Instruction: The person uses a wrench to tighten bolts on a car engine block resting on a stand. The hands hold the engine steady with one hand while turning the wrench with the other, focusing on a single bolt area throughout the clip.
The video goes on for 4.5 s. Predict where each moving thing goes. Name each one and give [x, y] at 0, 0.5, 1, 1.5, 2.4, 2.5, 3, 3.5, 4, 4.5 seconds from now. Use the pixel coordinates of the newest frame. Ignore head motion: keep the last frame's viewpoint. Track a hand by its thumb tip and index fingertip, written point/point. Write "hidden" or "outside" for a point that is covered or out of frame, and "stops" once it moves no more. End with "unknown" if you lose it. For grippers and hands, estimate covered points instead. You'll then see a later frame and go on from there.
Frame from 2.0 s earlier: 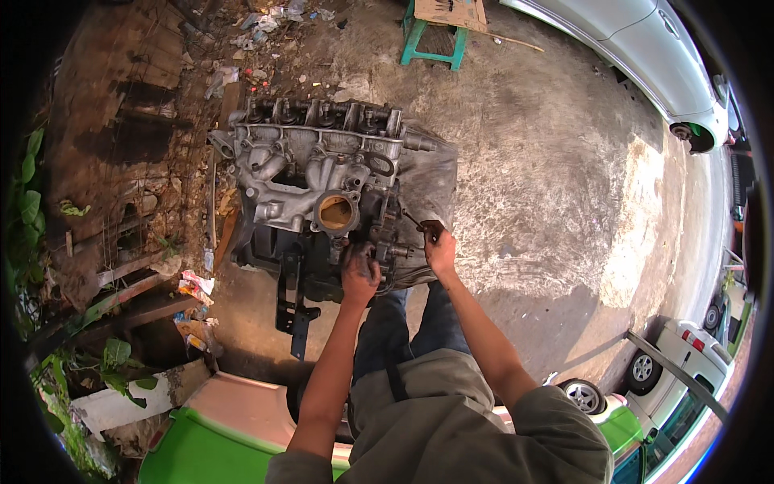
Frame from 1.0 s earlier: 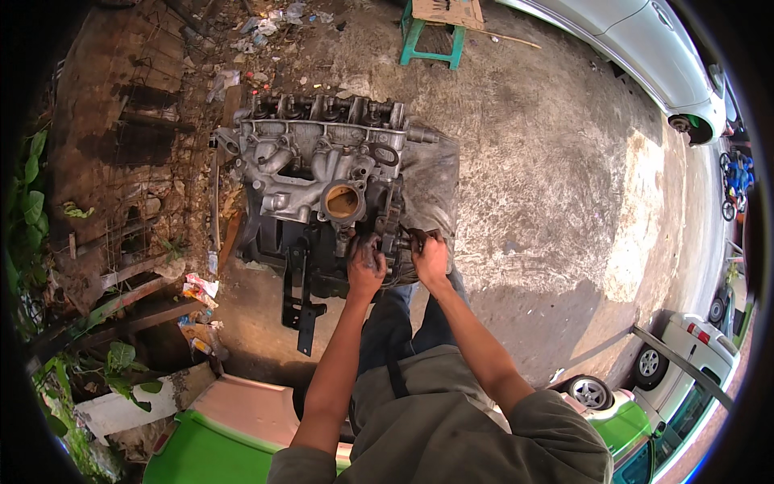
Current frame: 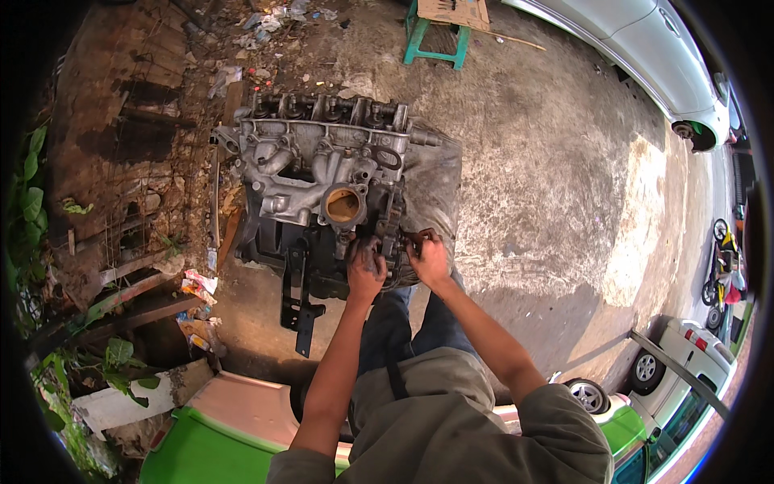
dark metal wrench: [415, 236] [415, 202] [426, 210] [424, 235] [416, 236] [416, 236] [417, 203] [429, 211] [422, 233] [418, 237]
right hand: [410, 245]/[410, 236] [409, 202]/[413, 202] [430, 204]/[429, 208] [421, 235]/[421, 232] [413, 248]/[412, 235] [412, 248]/[409, 235] [411, 209]/[414, 207] [429, 207]/[428, 212] [418, 233]/[420, 230] [415, 245]/[415, 236]

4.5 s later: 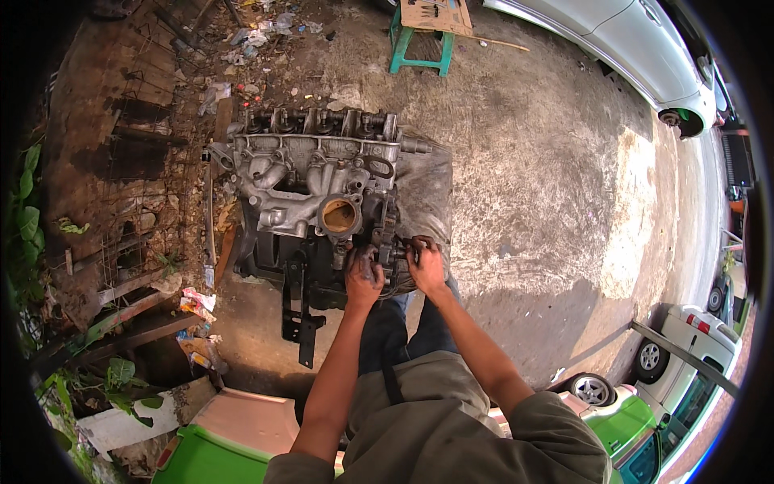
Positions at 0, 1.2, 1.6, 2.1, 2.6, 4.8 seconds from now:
dark metal wrench: [414, 243] [409, 243] [410, 211] [415, 217] [412, 238] [417, 248]
right hand: [411, 251]/[410, 243] [406, 251]/[404, 240] [403, 219]/[407, 217] [412, 210]/[420, 211] [412, 241]/[411, 234] [415, 245]/[416, 241]

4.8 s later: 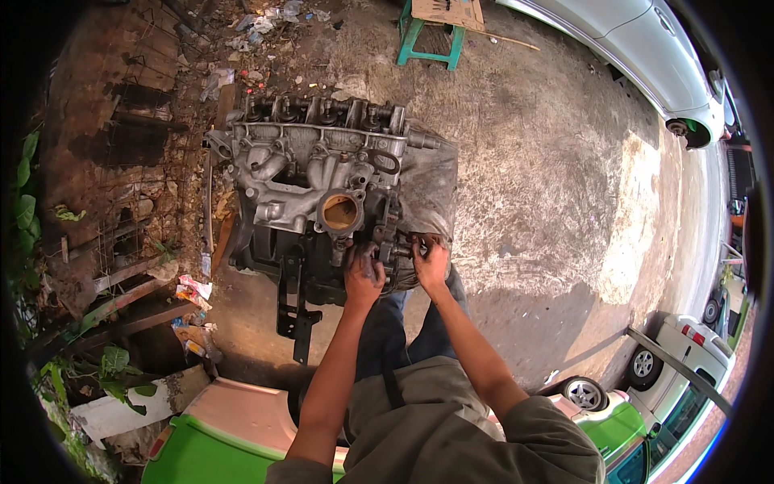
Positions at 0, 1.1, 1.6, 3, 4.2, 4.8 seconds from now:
dark metal wrench: [418, 242] [416, 215] [419, 211] [409, 240] stops
right hand: [417, 239]/[417, 234] [410, 213]/[413, 211] [421, 200]/[424, 206] [404, 245]/[408, 237] stops

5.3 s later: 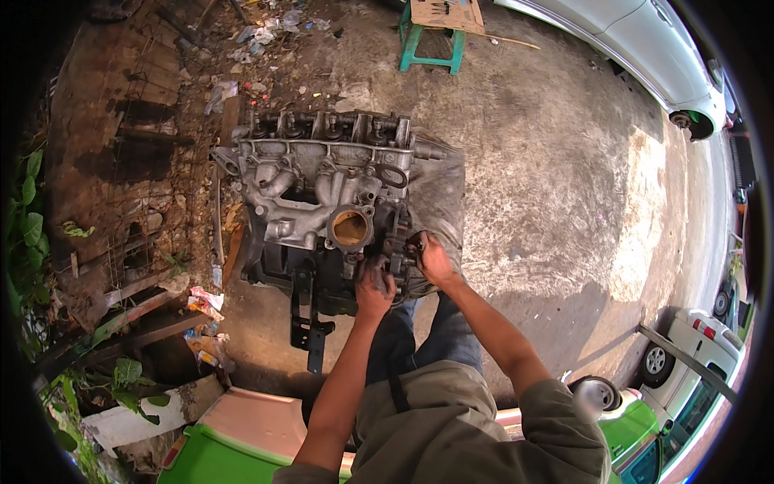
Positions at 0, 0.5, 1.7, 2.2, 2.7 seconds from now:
dark metal wrench: [415, 244] [414, 237] [416, 208] [426, 220] [469, 268]
right hand: [419, 253]/[419, 236] [414, 239]/[416, 226] [421, 209]/[415, 205] [430, 216]/[422, 218] [492, 249]/[474, 253]

